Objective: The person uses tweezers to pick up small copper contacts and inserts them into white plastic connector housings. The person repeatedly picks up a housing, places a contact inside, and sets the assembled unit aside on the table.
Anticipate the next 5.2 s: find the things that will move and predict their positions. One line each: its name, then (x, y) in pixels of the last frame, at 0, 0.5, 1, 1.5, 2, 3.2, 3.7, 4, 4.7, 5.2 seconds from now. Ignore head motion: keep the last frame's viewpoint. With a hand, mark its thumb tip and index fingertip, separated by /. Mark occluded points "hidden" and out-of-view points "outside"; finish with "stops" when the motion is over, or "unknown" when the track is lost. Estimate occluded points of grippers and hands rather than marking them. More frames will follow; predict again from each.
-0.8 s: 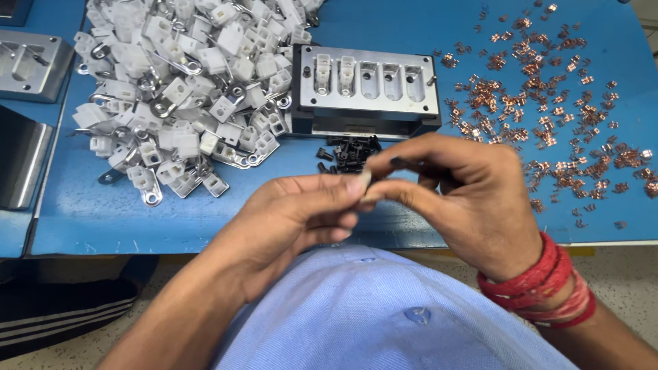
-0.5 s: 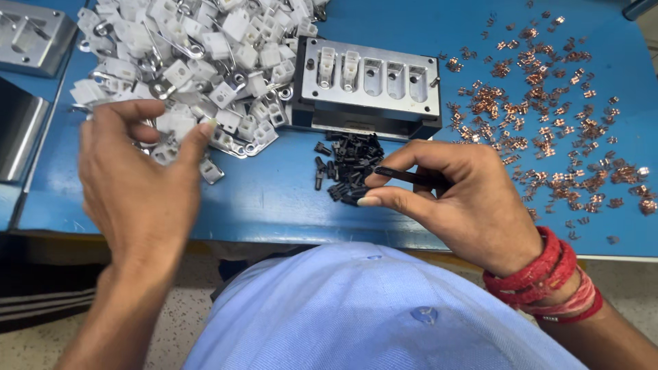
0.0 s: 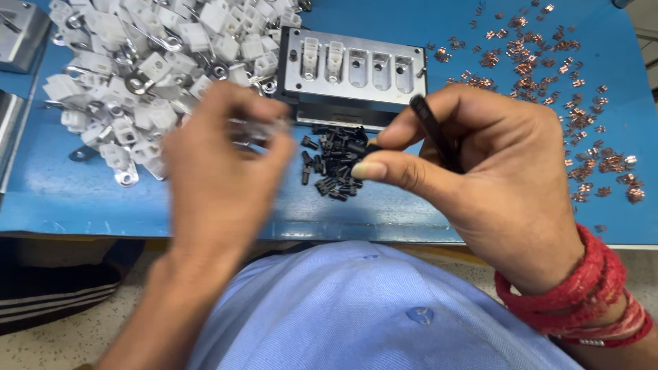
black tweezers: (437, 136) (423, 178) (497, 144) (583, 132) (525, 136) (381, 125) (393, 136) (388, 165) (378, 168) (415, 107)
white connector housing with metal tab: (257, 132) (361, 159) (373, 156) (384, 63) (364, 67) stops
white connector housing with metal tab: hidden hidden hidden hidden hidden hidden hidden hidden (179, 153) (343, 141)
small black pin with copper contact: hidden hidden hidden hidden hidden (343, 148) (352, 158) (357, 179) hidden hidden
left hand: (278, 134)/(270, 119) (379, 169)/(379, 151) (392, 163)/(400, 132) (403, 81)/(381, 39) (348, 103)/(353, 86) (323, 149)/(339, 157) (329, 161)/(340, 154) (335, 181)/(344, 167) (213, 149)/(177, 136) (360, 156)/(357, 123)
right hand: (372, 169)/(388, 147) (413, 180)/(414, 164) (460, 149)/(476, 119) (556, 126)/(571, 108) (509, 157)/(497, 160) (347, 164)/(340, 130) (353, 173)/(353, 123) (358, 192)/(361, 146) (343, 216)/(340, 173) (357, 148)/(374, 123)

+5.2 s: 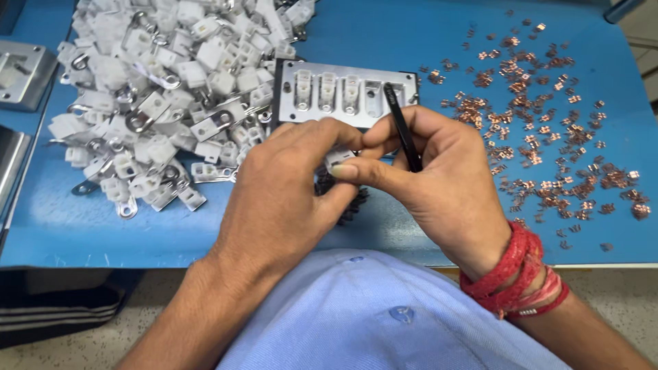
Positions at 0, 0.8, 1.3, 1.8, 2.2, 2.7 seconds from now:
black tweezers: (403, 128) (470, 156) (597, 127) (467, 68) (459, 61) (394, 139)
white connector housing with metal tab: (338, 159) (361, 165) (374, 90) (380, 87) stops
small copper contact: hidden hidden hidden (437, 67) (422, 66) (345, 141)
left hand: (353, 176)/(349, 145) (383, 166)/(391, 140) (378, 96)/(366, 58) (316, 198)/(319, 179) (303, 203)/(300, 178) (324, 136)/(345, 145)
right hand: (350, 169)/(365, 144) (446, 155)/(455, 136) (544, 118)/(559, 99) (440, 81)/(448, 76) (428, 75)/(440, 76) (352, 143)/(351, 130)

